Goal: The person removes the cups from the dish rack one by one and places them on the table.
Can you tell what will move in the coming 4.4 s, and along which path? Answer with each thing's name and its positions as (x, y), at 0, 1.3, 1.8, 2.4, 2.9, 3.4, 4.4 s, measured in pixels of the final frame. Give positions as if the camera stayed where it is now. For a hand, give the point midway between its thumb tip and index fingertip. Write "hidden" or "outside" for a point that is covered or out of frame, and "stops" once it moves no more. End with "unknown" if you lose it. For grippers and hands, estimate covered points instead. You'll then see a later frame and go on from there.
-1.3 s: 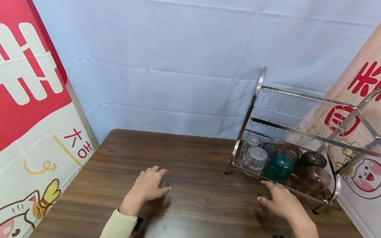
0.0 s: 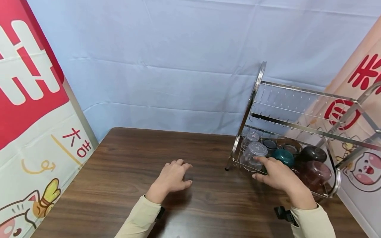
left hand: (196, 174) (216, 172) (220, 171) (224, 170) (225, 171) (225, 169) (223, 168)
right hand: (256, 166) (252, 149) stops

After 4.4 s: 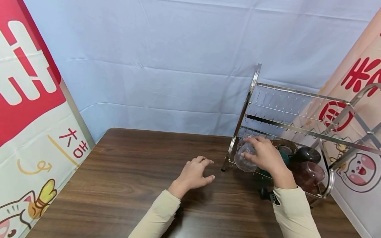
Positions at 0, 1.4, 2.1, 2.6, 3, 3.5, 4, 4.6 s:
large clear faceted cup: (247, 157) (229, 160) (221, 162) (219, 163) (217, 163) (211, 158) (211, 158) (209, 156)
left hand: (219, 169) (214, 161) (214, 158) (215, 158) (215, 159) (214, 153) stops
right hand: (248, 148) (239, 152) (234, 153) (231, 155) (232, 153) (234, 161) (237, 161) (238, 157)

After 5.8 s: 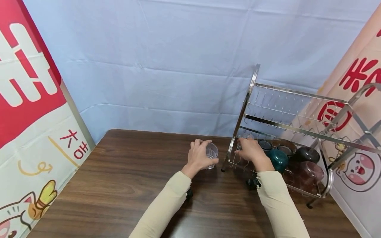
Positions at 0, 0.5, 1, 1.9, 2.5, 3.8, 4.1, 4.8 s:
small clear cup: (248, 139) (248, 139) (245, 140) (245, 140) (244, 141) (244, 148) (243, 149) (240, 153)
left hand: (219, 150) (221, 147) (222, 146) (224, 148) (224, 149) (219, 157) (218, 159) (217, 162)
right hand: (241, 146) (243, 140) (243, 141) (245, 137) (245, 138) (249, 142) (249, 144) (247, 148)

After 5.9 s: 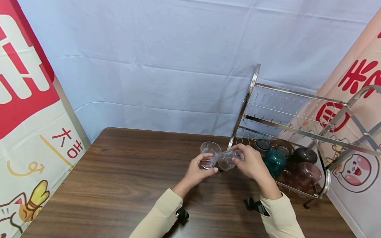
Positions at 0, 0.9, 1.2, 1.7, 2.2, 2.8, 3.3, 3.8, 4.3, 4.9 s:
small clear cup: (229, 159) (216, 157) (215, 158) (210, 157) (198, 153) (191, 154) (188, 155) (188, 158) (190, 156) (192, 155)
left hand: (219, 162) (214, 155) (213, 155) (210, 154) (202, 149) (198, 150) (197, 151) (198, 155) (200, 153) (202, 151)
right hand: (236, 154) (229, 155) (229, 154) (231, 157) (239, 162) (247, 161) (254, 157) (259, 155) (263, 154) (269, 156)

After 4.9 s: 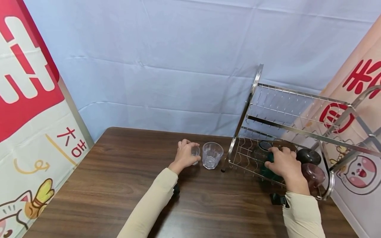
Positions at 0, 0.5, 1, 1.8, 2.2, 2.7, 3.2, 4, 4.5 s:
teal cup: (274, 165) (274, 165) (274, 165) (274, 160) (268, 160) (256, 160) (243, 160) (236, 159) (230, 160)
left hand: (204, 151) (204, 151) (205, 151) (206, 156) (209, 157) (218, 161) (223, 160) stops
right hand: (272, 157) (274, 156) (274, 157) (276, 152) (269, 152) (258, 154) (249, 156) (246, 155) (244, 154)

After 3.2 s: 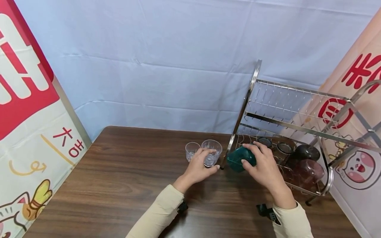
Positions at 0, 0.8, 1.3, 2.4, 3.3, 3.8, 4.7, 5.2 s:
teal cup: (242, 159) (234, 158) (228, 158) (219, 158) (207, 158) (200, 157) (188, 160) (182, 159)
left hand: (221, 158) (221, 157) (220, 156) (216, 155) (209, 152) (206, 152) (196, 153) (190, 153)
right hand: (248, 153) (245, 152) (242, 151) (239, 156) (243, 158) (248, 156) (257, 150) (260, 149)

